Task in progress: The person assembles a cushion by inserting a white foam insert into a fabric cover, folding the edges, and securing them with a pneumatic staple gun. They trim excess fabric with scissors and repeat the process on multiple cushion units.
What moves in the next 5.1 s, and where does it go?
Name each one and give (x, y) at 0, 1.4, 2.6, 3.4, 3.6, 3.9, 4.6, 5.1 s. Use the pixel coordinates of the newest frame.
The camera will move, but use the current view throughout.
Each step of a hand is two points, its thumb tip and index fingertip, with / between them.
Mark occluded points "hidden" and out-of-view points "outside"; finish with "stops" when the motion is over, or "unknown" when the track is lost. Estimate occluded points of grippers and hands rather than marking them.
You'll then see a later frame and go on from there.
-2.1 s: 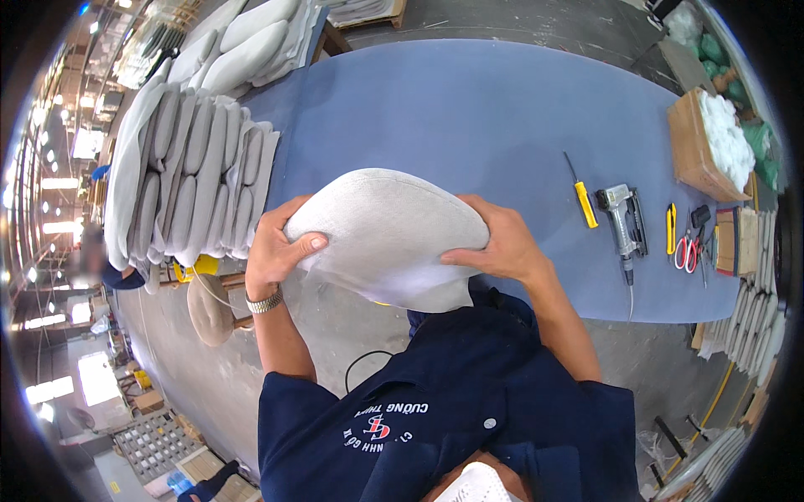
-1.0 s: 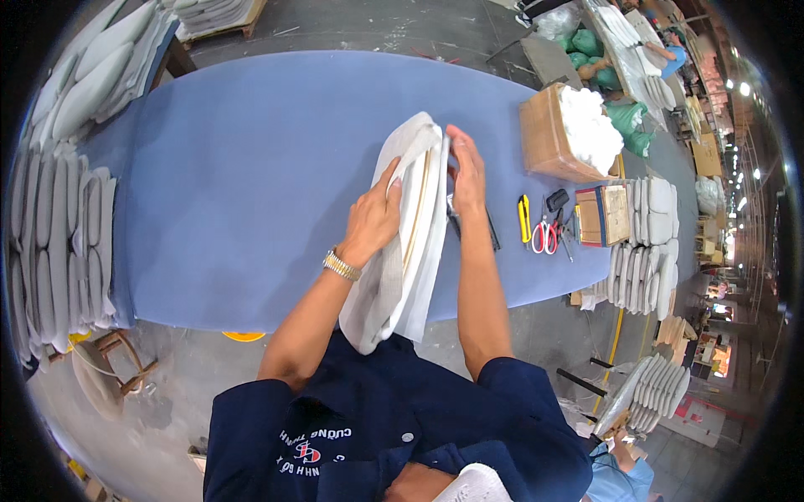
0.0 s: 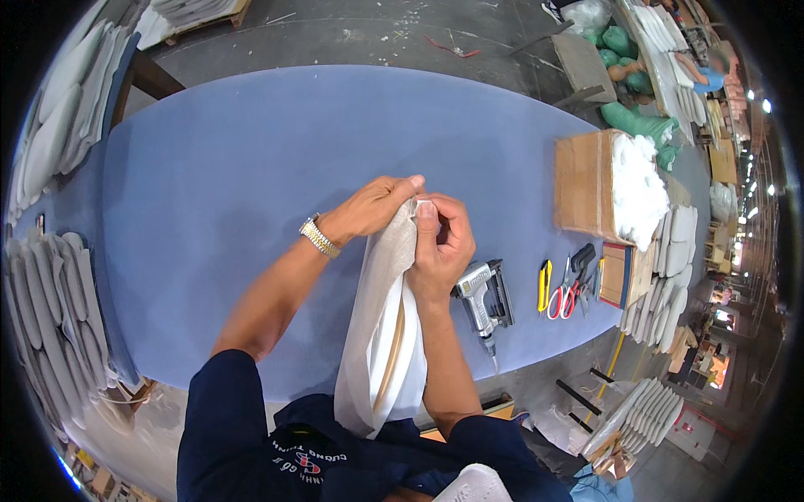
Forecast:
grey fabric-covered cushion: (383, 320) (368, 315) (407, 312) (363, 288) (367, 294) (376, 295) (397, 296) (410, 303)
silver pneumatic staple gun: (482, 296) (482, 296) (482, 296) (482, 296) (482, 296) (482, 296) (479, 291) (535, 278)
left hand: (415, 179)/(413, 212) (372, 260)/(381, 242) (376, 251)/(395, 268) (366, 185)/(399, 198) (373, 198)/(400, 203) (391, 208)/(412, 203) (409, 238)/(435, 201) (432, 252)/(459, 199)
right hand: (424, 203)/(421, 203) (401, 228)/(400, 233) (492, 280)/(476, 285) (409, 229)/(403, 234) (396, 245)/(392, 247) (392, 259)/(392, 259) (467, 313)/(491, 281) (506, 293)/(515, 235)

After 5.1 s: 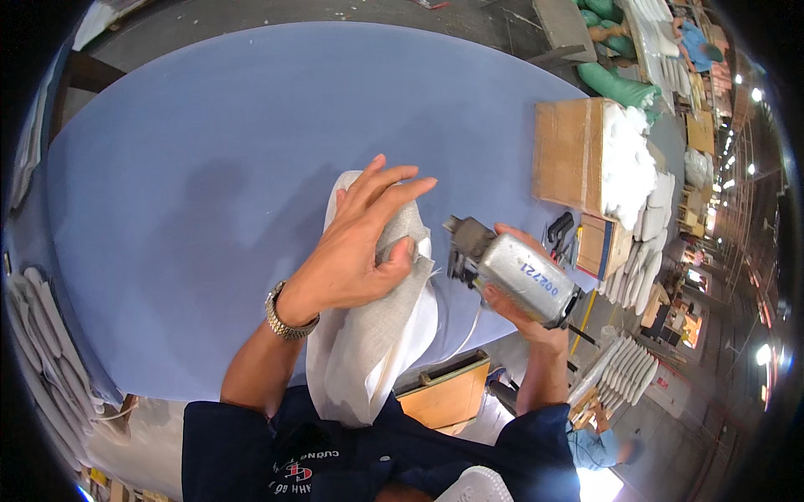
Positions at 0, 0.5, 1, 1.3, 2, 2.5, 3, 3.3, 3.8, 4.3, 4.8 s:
grey fabric-covered cushion: (373, 314) (367, 309) (348, 301) (344, 293) (360, 298) (358, 304) (357, 304) (391, 470) (361, 501) (281, 474) (190, 386)
silver pneumatic staple gun: (515, 274) (477, 280) (457, 261) (460, 255) (469, 257) (451, 245) (464, 251) (451, 287) stops
left hand: (394, 250)/(426, 186) (391, 251)/(426, 181) (386, 244)/(410, 167) (381, 212)/(409, 171) (424, 165)/(391, 197) (409, 145)/(395, 185) (369, 74)/(374, 138) (582, 471)/(494, 387) outside outside (149, 494)/(115, 449)
right hand: (482, 291)/(493, 225) (475, 304)/(450, 224) (453, 292)/(417, 202) (455, 289)/(417, 198) (456, 282)/(423, 197) (450, 276)/(423, 193) (452, 265)/(474, 237) (537, 306)/(548, 232) outside/(282, 458) (269, 425)/(219, 333) (305, 310)/(303, 284)

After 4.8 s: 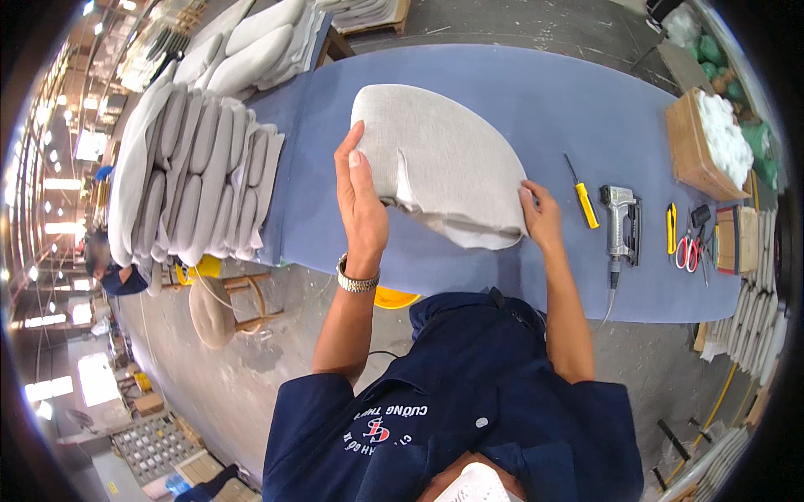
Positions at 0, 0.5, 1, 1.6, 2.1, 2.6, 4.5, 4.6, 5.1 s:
grey fabric-covered cushion: (437, 166) (453, 165) (469, 179) (476, 189) (472, 227) (484, 234) (552, 285) (560, 293) (559, 289)
left hand: (357, 155)/(362, 127) (416, 193)/(372, 152) (433, 206)/(387, 161) (420, 240)/(396, 203) (422, 315)/(403, 291) (431, 317)/(415, 293) (525, 315)/(519, 276) (584, 258)/(592, 217) (586, 251)/(598, 218)
right hand: (524, 188)/(524, 179) (454, 199)/(474, 176) (459, 232)/(474, 228) (453, 244)/(458, 238) (455, 275)/(461, 268) (548, 193)/(558, 199) (598, 249)/(596, 257) (597, 250)/(597, 253) (588, 257)/(591, 259)

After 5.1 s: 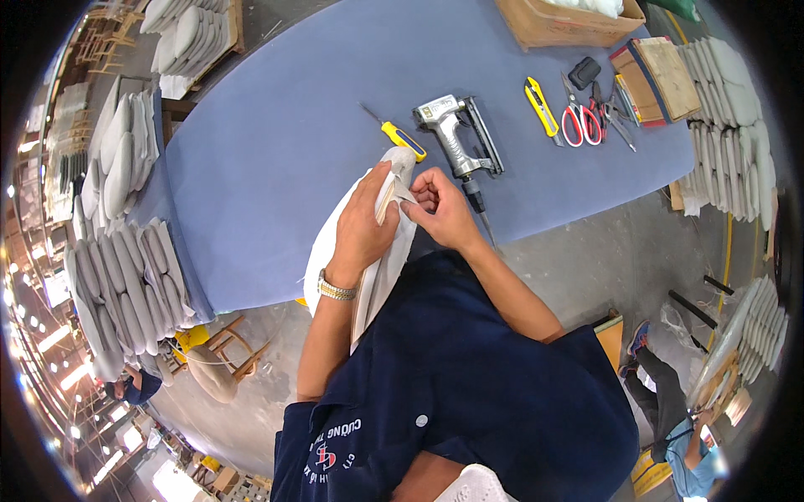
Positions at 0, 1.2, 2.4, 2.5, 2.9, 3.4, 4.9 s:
grey fabric-covered cushion: (374, 257) (380, 260) (379, 257) (379, 254) (363, 248) (282, 206) (274, 236)
red and white scissors: (577, 117) (577, 117) (577, 117) (577, 117) (577, 117) (577, 117) (376, 175)
left hand: (391, 203)/(385, 162) (415, 234)/(407, 172) (407, 213)/(403, 174) (403, 198)/(403, 169) (371, 136)/(391, 140) (140, 221)/(168, 210) (246, 279)/(230, 225)
right hand: (404, 204)/(411, 203) (419, 207)/(429, 201) (415, 211)/(423, 206) (414, 219)/(426, 212) (375, 228)/(373, 223) (296, 198)/(295, 185) (370, 214)/(355, 172)

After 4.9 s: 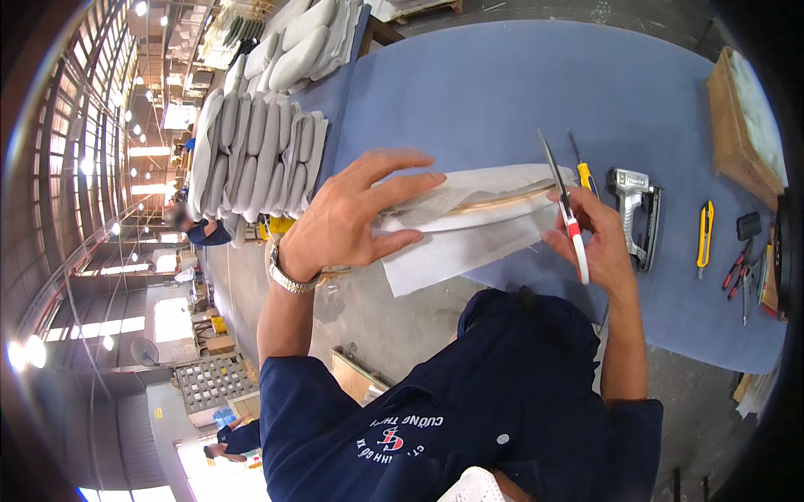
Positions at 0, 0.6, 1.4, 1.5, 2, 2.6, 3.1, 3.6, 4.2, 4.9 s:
grey fabric-covered cushion: (471, 213) (435, 214) (435, 218) (434, 220) (455, 219) (461, 218) (458, 219) (456, 215) (454, 215) (453, 208)
red and white scissors: (568, 213) (439, 179) (440, 183) (432, 179) (502, 209) (501, 238) (497, 239) (488, 239) (490, 243) (490, 231)
left hand: (417, 230)/(440, 179) (391, 127)/(396, 116) (404, 157)/(407, 144) (412, 175)/(413, 154) (413, 193)/(398, 197) (412, 208)/(401, 219) (413, 213)/(405, 224) (414, 206)/(405, 218) (410, 201)/(401, 212) (403, 173)/(392, 189)
right hand: (544, 242)/(553, 198) (456, 196)/(431, 160) (454, 212)/(436, 167) (458, 195)/(427, 156) (487, 265)/(485, 198) (509, 284)/(503, 227) (501, 286)/(491, 228) (488, 284)/(485, 237) (480, 282)/(486, 240) (492, 286)/(493, 227)

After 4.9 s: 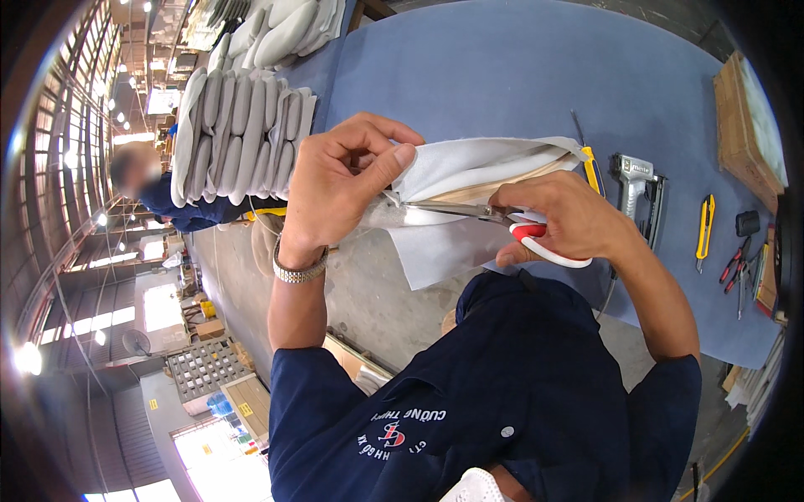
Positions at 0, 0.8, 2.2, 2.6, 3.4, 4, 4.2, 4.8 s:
grey fabric-covered cushion: (465, 191) (466, 187) (483, 121) (499, 76) (506, 263) (515, 270) (511, 265) (511, 242)
red and white scissors: (502, 216) (502, 211) (688, 228) stops
left hand: (410, 150)/(397, 168) (415, 145)/(402, 162) outside (424, 77)/(442, 78) (486, 236)/(490, 221) (585, 239)/(586, 177) (580, 235)/(587, 179) (580, 232)/(585, 194)
right hand: (502, 275)/(502, 211) (492, 271)/(491, 210) (560, 136)/(565, 78) (569, 78)/(561, 81) (565, 237)/(577, 237) (580, 226)/(573, 232) (577, 219)/(567, 227) (615, 206)/(636, 194)

